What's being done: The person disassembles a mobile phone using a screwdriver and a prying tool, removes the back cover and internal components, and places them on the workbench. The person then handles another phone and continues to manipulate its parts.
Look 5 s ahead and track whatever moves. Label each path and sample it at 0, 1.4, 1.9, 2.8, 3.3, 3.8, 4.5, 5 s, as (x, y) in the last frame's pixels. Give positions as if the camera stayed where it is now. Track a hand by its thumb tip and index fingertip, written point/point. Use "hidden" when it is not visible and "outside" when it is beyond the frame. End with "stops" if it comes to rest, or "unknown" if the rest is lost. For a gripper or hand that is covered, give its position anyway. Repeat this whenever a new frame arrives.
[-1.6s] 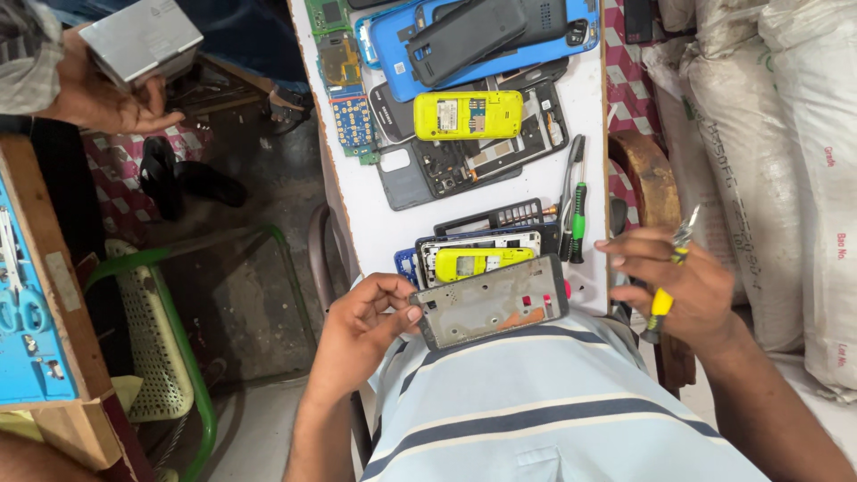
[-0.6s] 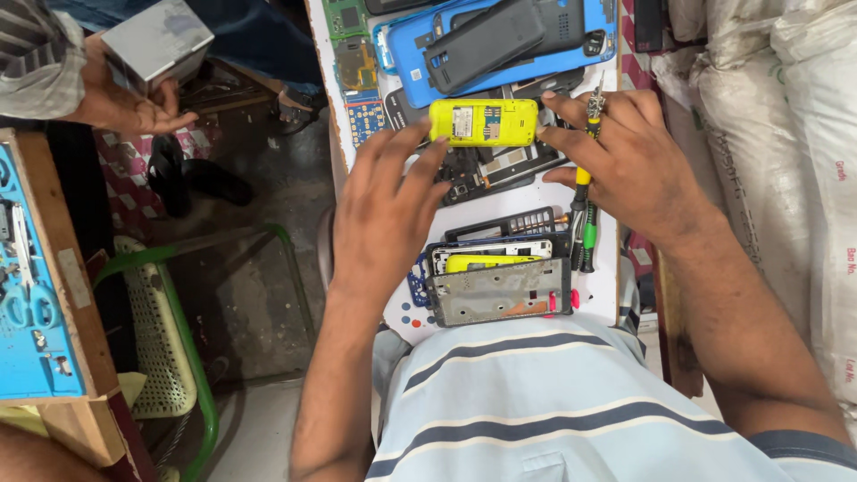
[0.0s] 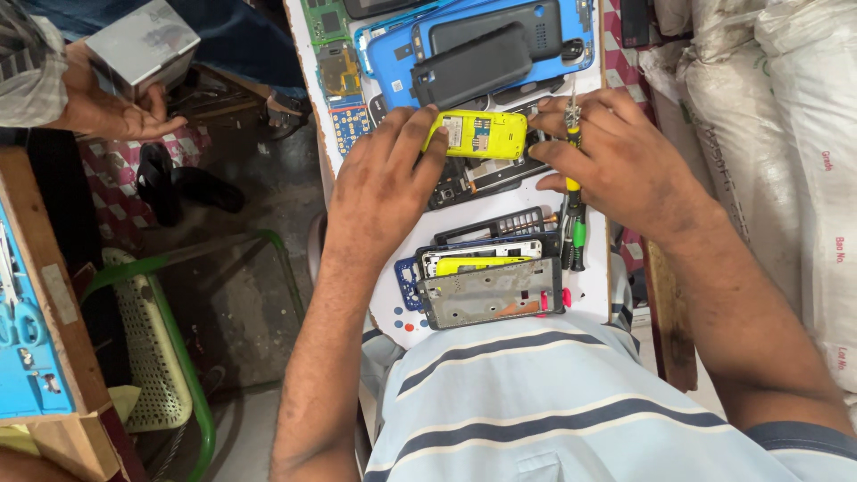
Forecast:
yellow-handled screwdriver: (573, 158) (764, 197) (736, 250) (678, 267) (730, 240) (610, 131) (606, 124) (578, 145)
yellow and navy keypad phone: (475, 134) (418, 207) (435, 268) (440, 277) (429, 276) (431, 285) (397, 303) (387, 322)
black smartphone chassis: (493, 163) (620, 141) (656, 171) (598, 198) (637, 166) (495, 159) (464, 179) (427, 203)
left hand: (426, 162)/(434, 131) (360, 213)/(356, 206) (380, 269)/(376, 261) (393, 278)/(390, 269) (377, 276)/(379, 269) (376, 274)/(375, 263) (353, 224)/(363, 192) (339, 224)/(369, 219)
right hand: (545, 188)/(539, 153) (718, 165)/(734, 159) (706, 215)/(717, 209) (640, 244)/(648, 241) (690, 215)/(702, 217) (557, 133)/(563, 124) (548, 148)/(541, 125) (546, 197)/(507, 148)

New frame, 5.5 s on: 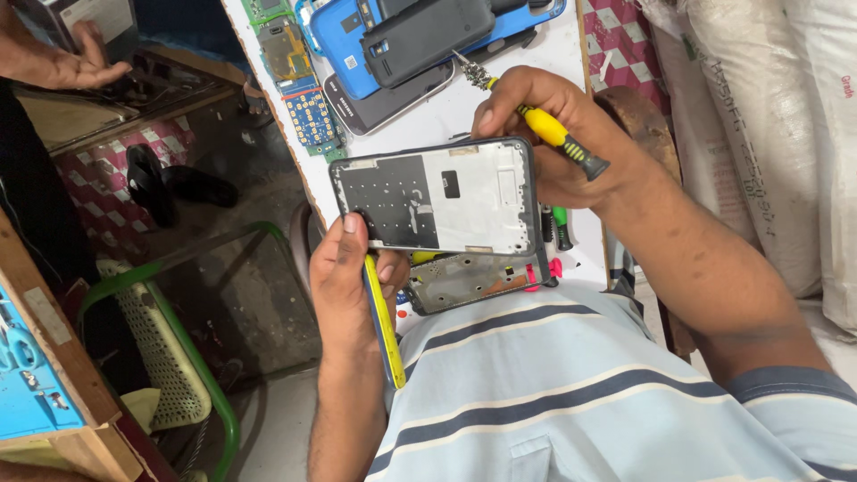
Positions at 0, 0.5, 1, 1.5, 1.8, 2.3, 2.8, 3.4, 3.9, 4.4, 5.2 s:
yellow-handled screwdriver: (536, 118) (570, 112) (581, 141) (695, 262) (694, 271) (620, 218) (553, 168) (621, 150) (605, 257) (562, 279) (602, 247)
yellow and navy keypad phone: (383, 321) (375, 319) (378, 318) (365, 321) (355, 322) (373, 313) (367, 308) (385, 261) (466, 277) (471, 282) (500, 237)
black smartphone chassis: (434, 197) (401, 181) (404, 181) (495, 297) (483, 296) (452, 216) (437, 151) (430, 165) stops
left hand: (345, 216)/(383, 227) (319, 227)/(356, 225) (329, 230)/(361, 229) (402, 299)/(398, 279) (386, 296)/(398, 286) (390, 276)/(343, 211) (357, 267)/(326, 236) (354, 240)/(326, 214) (446, 282)/(430, 258) (469, 286)/(453, 265) (389, 242)/(361, 217)
right hand: (517, 174)/(498, 133) (523, 163)/(516, 120) (534, 168)/(515, 133) (598, 256)/(610, 251) (598, 270)/(616, 273) (535, 196)/(538, 196) (509, 165)/(509, 164) (546, 156)/(550, 141) (539, 290)/(539, 246) (512, 305)/(510, 277) (529, 263)/(545, 239)

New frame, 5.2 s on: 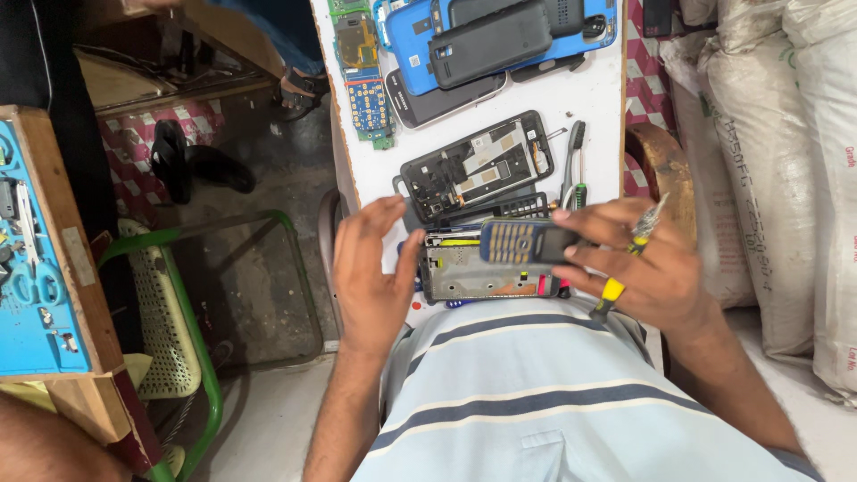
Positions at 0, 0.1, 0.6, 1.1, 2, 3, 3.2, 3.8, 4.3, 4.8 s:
yellow-handled screwdriver: (627, 265) (605, 278) (586, 280) (587, 278) (639, 265) (661, 258) (662, 265) (613, 274) (625, 262) (677, 214)
yellow and navy keypad phone: (530, 244) (516, 267) (505, 271) (506, 271) (507, 281) (493, 286) (486, 289) (502, 308) (481, 304) (481, 304)
left hand: (422, 232)/(403, 204) (414, 227)/(392, 197) (423, 245)/(408, 237) (434, 263)/(424, 244) (491, 308)/(487, 271) (474, 302)/(461, 271) (467, 292)/(456, 264) (485, 309)/(473, 294) (460, 291)/(442, 274) (411, 223)/(402, 194)
right hand: (553, 272)/(575, 251) (543, 289)/(558, 271) (533, 294)/(542, 271) (531, 294)/(542, 269) (585, 262)/(588, 250) (611, 244)/(613, 239) (604, 252)/(612, 244) (554, 275)/(564, 253) (572, 251)/(578, 235) (640, 189)/(639, 177)

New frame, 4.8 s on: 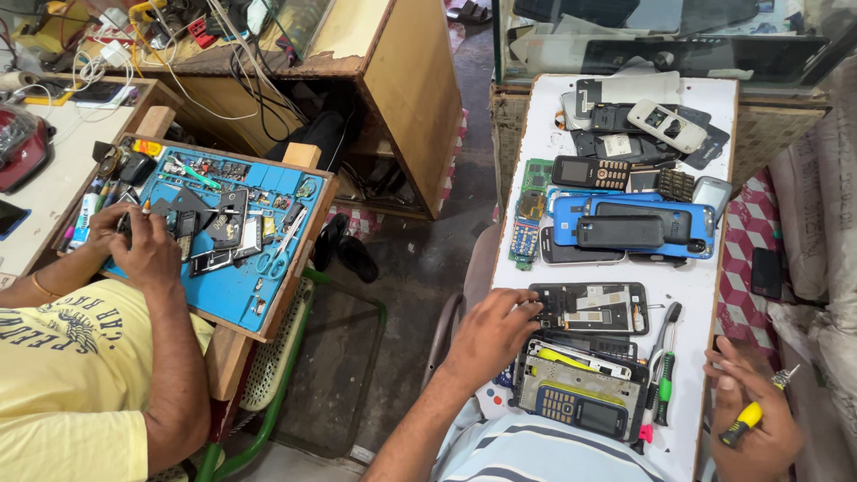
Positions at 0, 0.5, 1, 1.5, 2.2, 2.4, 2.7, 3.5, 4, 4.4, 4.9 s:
yellow-handled screwdriver: (757, 407) (754, 402) (749, 402) (740, 403) (733, 399) (732, 400) (731, 399) stops
black smartphone chassis: (588, 308) (588, 308) (588, 308) (586, 304) (586, 306) (585, 305) (587, 306) (591, 308) (589, 307) (592, 302) (583, 287)
left hand: (536, 329)/(539, 306) (541, 329)/(544, 302) (545, 326)/(551, 312) (555, 329)/(551, 302) (554, 324)/(559, 288) (557, 325)/(561, 284) (557, 324)/(563, 279) (560, 324)/(567, 275) (562, 319)/(569, 282) (562, 308)/(567, 278) (555, 293)/(552, 270)
right hand: (724, 375)/(723, 367) (726, 371)/(728, 360) (719, 370)/(720, 362) (712, 369)/(708, 367) (705, 364)/(702, 363) (704, 364)/(701, 362) (703, 364)/(699, 361) (701, 366)/(699, 362) stops

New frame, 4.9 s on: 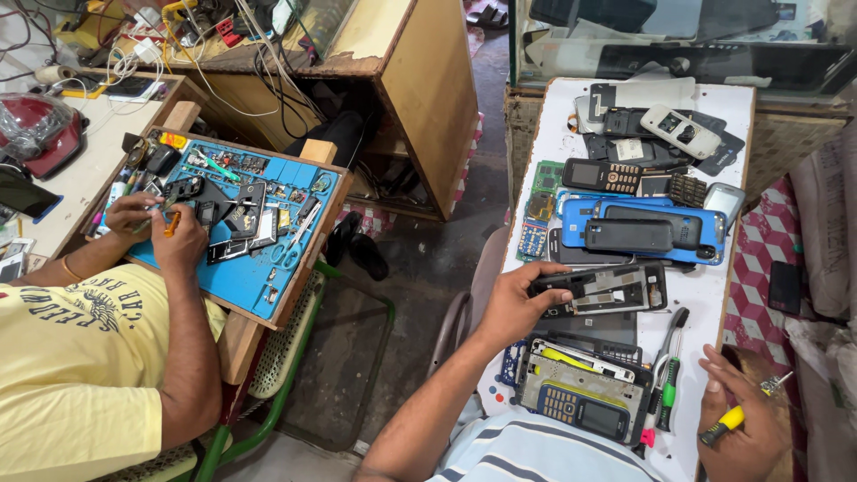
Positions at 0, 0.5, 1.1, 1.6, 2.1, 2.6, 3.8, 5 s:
yellow-handled screwdriver: (741, 412) (724, 386) (666, 397) (679, 414) (669, 416) (667, 419) stops
black smartphone chassis: (599, 291) (618, 290) (633, 303) (636, 329) (638, 331) (627, 325) stops
left hand: (569, 295)/(567, 271) (581, 305)/(573, 289) (609, 342)/(607, 324) (624, 369)/(619, 336) (636, 399)/(630, 310) (635, 392)/(628, 300) (629, 381)/(620, 294) (630, 384)/(618, 293)
right hand: (712, 377)/(711, 371) (688, 361)/(690, 336) (605, 392)/(639, 350) (614, 411)/(646, 365) (611, 408)/(637, 365) (622, 400)/(635, 364) (627, 397)/(640, 362) (638, 393)/(646, 362)

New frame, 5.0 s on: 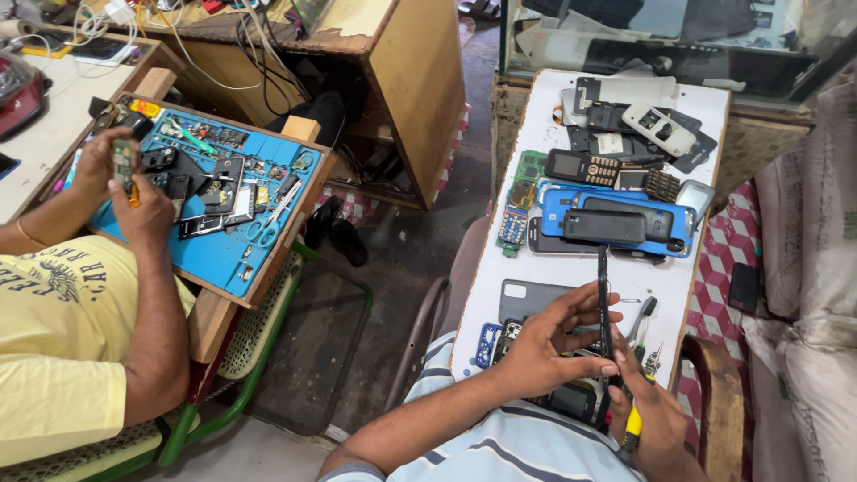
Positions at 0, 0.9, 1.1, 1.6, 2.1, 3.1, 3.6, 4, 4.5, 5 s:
yellow-handled screwdriver: (639, 408) (651, 413) (650, 411) (650, 415) (646, 420) (661, 417) (679, 423) (669, 416) (703, 396) (655, 410)
black smartphone chassis: (604, 313) (610, 315) (612, 316) (614, 316) (609, 318) (605, 313) (560, 282) (548, 279) (560, 286) (564, 292)
left hand: (608, 370)/(600, 283) (615, 379)/(605, 281) (614, 387)/(605, 280) (615, 390)/(606, 281) (616, 388)/(603, 280) (614, 382)/(608, 294) (581, 333)/(572, 265) (566, 321)/(564, 262) (579, 331)/(577, 275) (584, 339)/(577, 280)
right hand: (614, 381)/(623, 351) (610, 388)/(627, 360) (611, 388)/(627, 361) (618, 387)/(629, 360) (620, 386)/(629, 360) (629, 387)/(637, 362) (696, 445)/(652, 370) (659, 407)/(649, 355) (792, 434)/(663, 360) (695, 426)/(634, 368)

